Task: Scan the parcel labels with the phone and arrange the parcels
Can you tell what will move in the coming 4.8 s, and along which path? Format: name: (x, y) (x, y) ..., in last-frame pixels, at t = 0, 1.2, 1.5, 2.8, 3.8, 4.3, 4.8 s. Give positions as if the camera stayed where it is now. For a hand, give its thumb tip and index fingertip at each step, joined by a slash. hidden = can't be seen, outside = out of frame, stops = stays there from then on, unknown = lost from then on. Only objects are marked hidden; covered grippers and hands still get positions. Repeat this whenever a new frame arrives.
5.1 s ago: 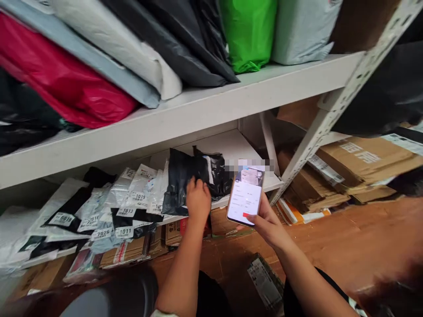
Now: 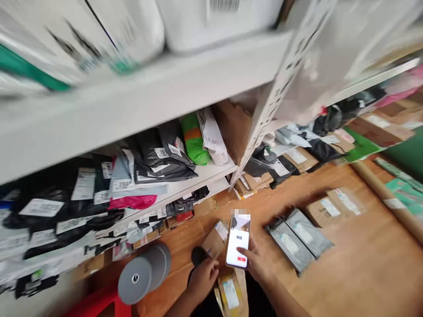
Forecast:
smartphone: (238, 240) hidden hidden outside (232, 263) (229, 261) (227, 252)

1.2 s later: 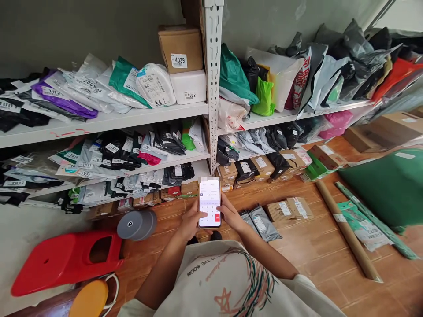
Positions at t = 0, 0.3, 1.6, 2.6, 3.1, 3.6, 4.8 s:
smartphone: (210, 203) (186, 225) (176, 306) (199, 230) (197, 228) (197, 222) (198, 221)
left hand: (208, 213)/(204, 195) (177, 245)/(184, 213) outside/(173, 304) (179, 246)/(180, 242) (184, 268)/(188, 256) stops
right hand: (217, 210)/(212, 194) (193, 238)/(188, 213) (181, 296)/(177, 290) (200, 229)/(200, 227) (200, 227)/(197, 226) (200, 221)/(198, 218) (200, 226)/(199, 219)

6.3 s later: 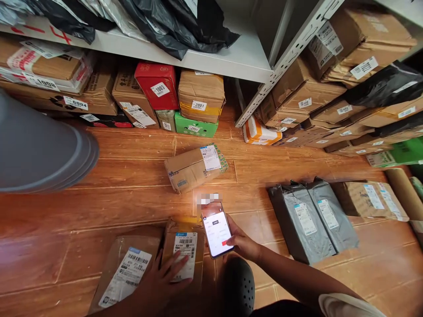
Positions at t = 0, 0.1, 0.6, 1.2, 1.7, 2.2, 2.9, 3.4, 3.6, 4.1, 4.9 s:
smartphone: (217, 229) (219, 232) (237, 223) (256, 219) (231, 218) (216, 208) (206, 192) (206, 192) (206, 197) (212, 204) (173, 249)
long cardboard box with green-patterned end: (195, 167) (195, 167) (197, 167) (242, 169) stops
small cardboard box with yellow tape: (183, 255) (183, 255) (183, 255) (185, 241) (197, 187) (196, 172) stops
brown cardboard box with white label: (127, 273) (127, 273) (127, 273) (127, 273) (127, 273) (132, 279) (130, 277) (131, 276) (131, 276) (147, 245) (161, 193)
left hand: (171, 282)/(193, 280) (166, 282)/(192, 277) (188, 196)/(177, 169) (205, 269)/(223, 240) (205, 213)/(215, 203) outside/(127, 292) (113, 311)/(126, 282) unknown
right hand: (226, 246)/(217, 216) (229, 251)/(219, 219) (246, 242)/(238, 210) (264, 240)/(257, 209) (241, 242)/(232, 209) (223, 217)/(218, 199) (215, 190)/(207, 184) (213, 195)/(207, 183) (213, 214)/(208, 186) (219, 226)/(215, 193) (178, 270)/(176, 233)

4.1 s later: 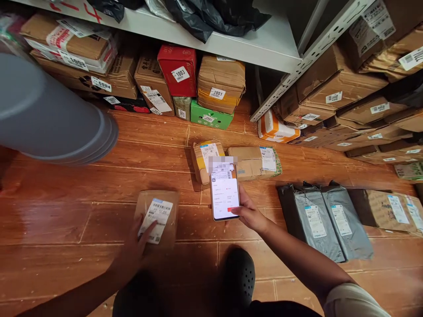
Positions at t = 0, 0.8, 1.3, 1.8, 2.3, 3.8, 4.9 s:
smartphone: (224, 189) (183, 227) (169, 211) (170, 209) (173, 208) (218, 201) (288, 257)
brown cardboard box with white label: (157, 222) (174, 176) stops
left hand: (151, 245)/(156, 221) (124, 277)/(141, 261) (120, 273)/(135, 261) (124, 272)/(136, 264) (126, 269)/(137, 265) unknown
right hand: (229, 211)/(227, 180) (188, 245)/(186, 213) (169, 224)/(174, 203) (165, 234)/(175, 201) (165, 236)/(179, 196) (217, 219)/(223, 192) unknown

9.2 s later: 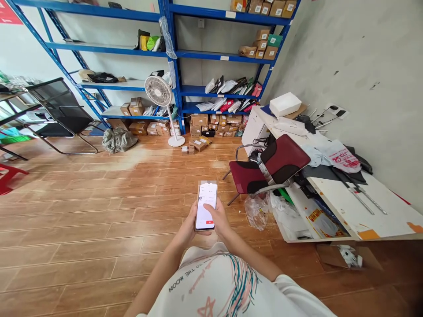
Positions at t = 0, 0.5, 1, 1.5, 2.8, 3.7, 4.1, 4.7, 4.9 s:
smartphone: (206, 206) (205, 208) (205, 206) (205, 203) (206, 161) (211, 108) (211, 119) (211, 136) (211, 137)
left hand: (198, 205)/(202, 199) (196, 205)/(202, 198) (197, 204)/(202, 197) (201, 207)/(200, 195) (201, 165)/(206, 159) (196, 118)/(196, 120) (203, 128)/(202, 128) (208, 137)/(206, 135) (208, 136)/(207, 135)
right hand: (205, 205)/(208, 196) (212, 213)/(208, 201) (210, 211)/(208, 197) (206, 211)/(210, 191) (206, 163)/(208, 157) (214, 106)/(211, 108) (212, 117)/(211, 119) (213, 135)/(211, 136) (212, 136)/(210, 138)

